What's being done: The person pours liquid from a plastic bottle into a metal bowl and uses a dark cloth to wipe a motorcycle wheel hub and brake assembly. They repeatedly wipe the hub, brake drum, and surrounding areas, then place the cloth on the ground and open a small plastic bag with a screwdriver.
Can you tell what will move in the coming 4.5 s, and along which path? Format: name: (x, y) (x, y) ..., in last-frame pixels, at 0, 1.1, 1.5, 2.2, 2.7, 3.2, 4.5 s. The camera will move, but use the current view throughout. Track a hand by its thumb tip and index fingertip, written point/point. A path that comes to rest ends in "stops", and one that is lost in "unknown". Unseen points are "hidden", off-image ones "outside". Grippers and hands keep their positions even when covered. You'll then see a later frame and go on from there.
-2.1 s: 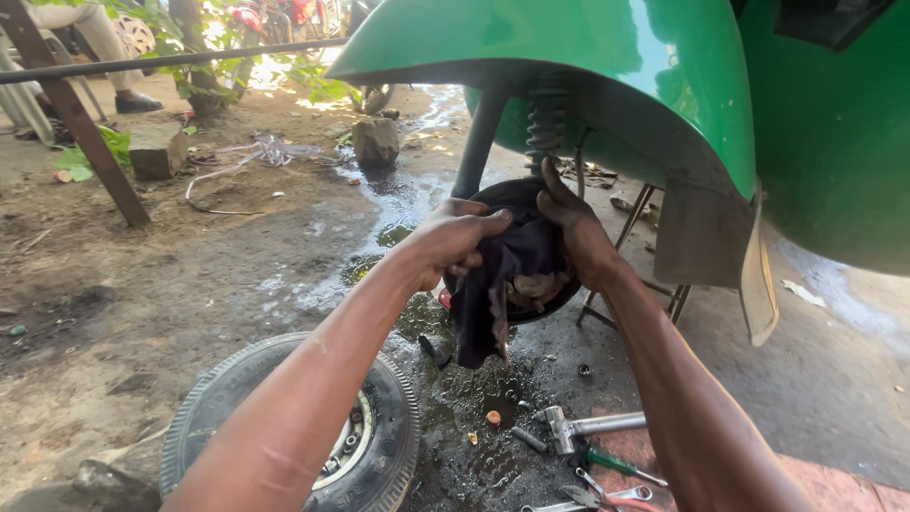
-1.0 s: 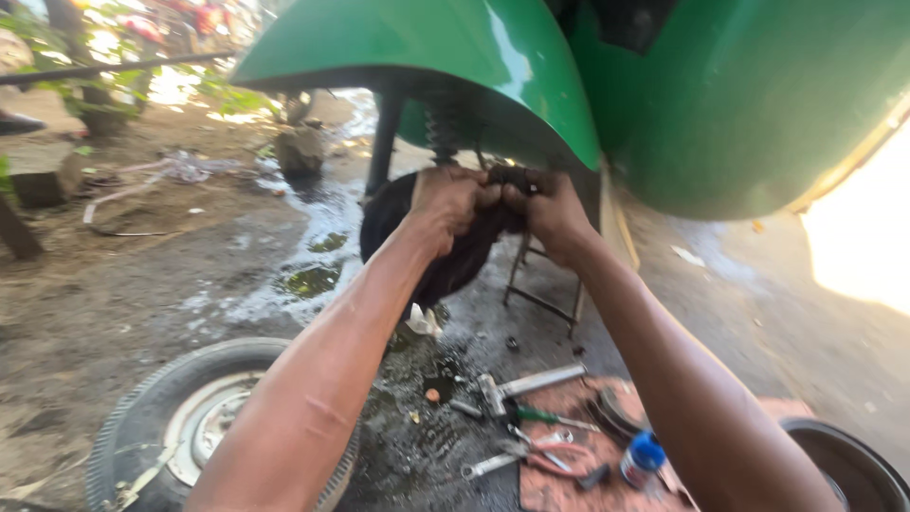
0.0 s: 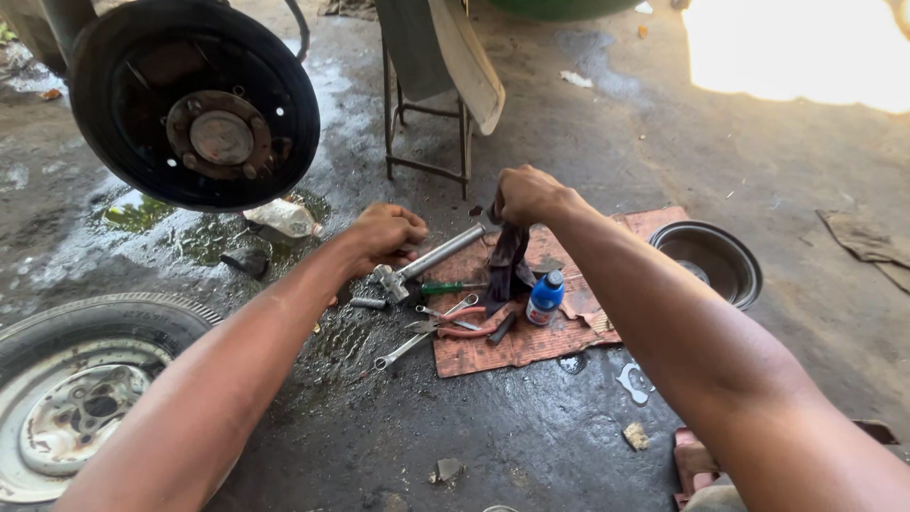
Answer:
dark cloth: (508, 259) (503, 252) (385, 227) (435, 242) (357, 280) (375, 278) (402, 292)
green-handled screwdriver: (452, 287) (452, 287) (399, 293) (272, 308) (379, 248) (339, 242) (353, 232)
left hand: (423, 232)/(421, 230) (356, 277)/(346, 276) (375, 254)/(365, 238) (271, 281)/(269, 280) (303, 217)/(324, 239) (296, 232)/(305, 243) (310, 214)/(331, 226)
right hand: (510, 211)/(499, 212) (454, 269)/(459, 261) (393, 236)/(390, 230) (407, 208)/(407, 196) (330, 253)/(325, 226) (320, 248)/(319, 242) (359, 229)/(368, 227)

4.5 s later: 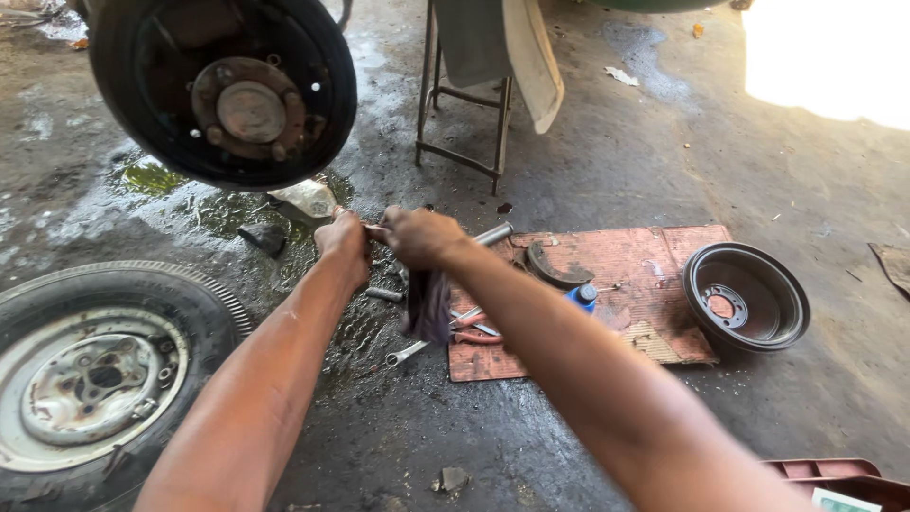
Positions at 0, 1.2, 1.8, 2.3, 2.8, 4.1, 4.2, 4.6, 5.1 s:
dark cloth: (428, 302) (528, 235) (515, 252) (483, 257) stops
green-handled screwdriver: (381, 230) (488, 262) (510, 293) stops
red plastic tray: (832, 486) (832, 486) (832, 486) (832, 486) (770, 503) (619, 397) stops
green and white parts packet: (850, 502) (850, 502) (850, 502) (850, 502) hidden (604, 385) (605, 377) (640, 245) (483, 272)
pair of green brake shoes: hidden hidden hidden outside outside (581, 419) stops
left hand: (339, 208)/(359, 222) (444, 242)/(449, 256) (498, 243)/(502, 253) (513, 209)/(493, 230) (494, 242)/(471, 248) (465, 306)/(452, 297) (467, 304)/(451, 296) (461, 298)/(444, 294) (433, 292)/(415, 288)
right hand: (389, 230)/(398, 229) (528, 245)/(522, 219) (520, 246)/(511, 232) (666, 368)/(689, 378) (718, 480)/(730, 468) (616, 346)/(611, 326) (622, 334)/(620, 323) (669, 226)/(660, 211) (587, 250)/(587, 241)

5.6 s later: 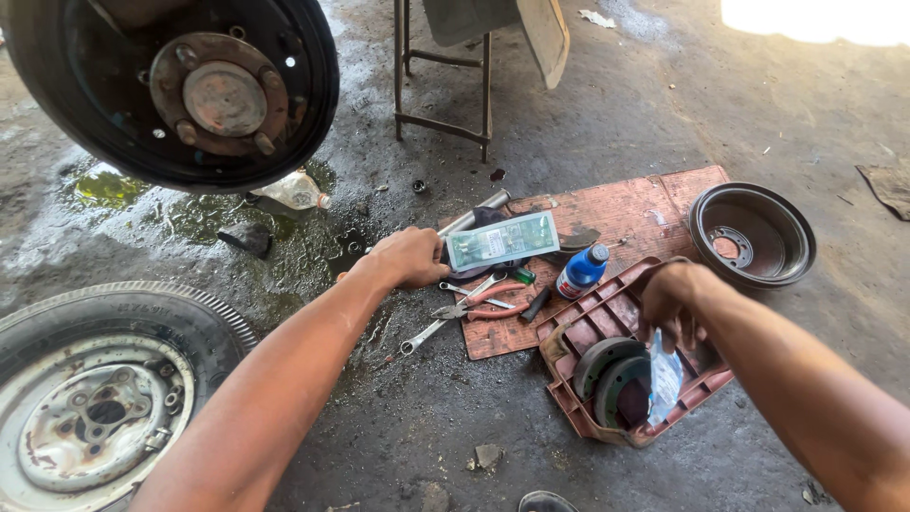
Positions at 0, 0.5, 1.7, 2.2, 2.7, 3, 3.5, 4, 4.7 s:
green-handled screwdriver: (519, 274) (519, 274) hidden (454, 224) (405, 239) (398, 232) (374, 213) (417, 216) (391, 237)
small blue and white plastic bag: (663, 378) (633, 202) (376, 246) (349, 276) (365, 273) (357, 258) (368, 311) (356, 267) (353, 266)
left hand: (444, 274)/(431, 266) (467, 260)/(443, 260) (362, 235)/(334, 234) (340, 256)/(328, 253) (351, 246)/(343, 244) (340, 243)/(335, 237) (368, 282)/(362, 267) (329, 251)/(335, 240) (340, 251)/(345, 257)
right hand: (646, 330)/(650, 336) (658, 158)/(662, 171) (512, 275)/(505, 262) (486, 219)/(473, 223) (405, 246)/(405, 237) (390, 239)/(408, 234) (369, 269)/(382, 258) (403, 230)/(432, 237) (390, 242)/(417, 243)

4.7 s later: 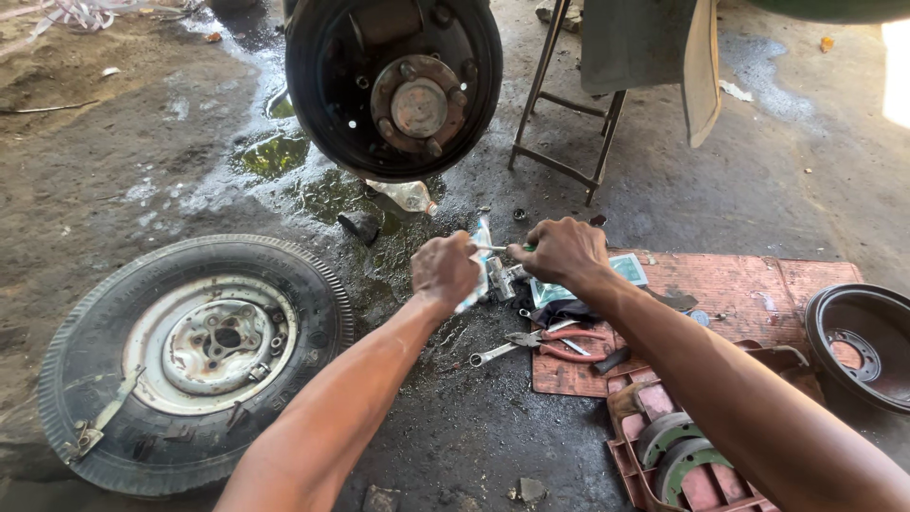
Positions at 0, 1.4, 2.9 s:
green-handled screwdriver: (509, 249) (481, 244) (472, 272)
right hand: (509, 254)/(531, 260) (496, 272)/(486, 271) (479, 292)/(480, 284)

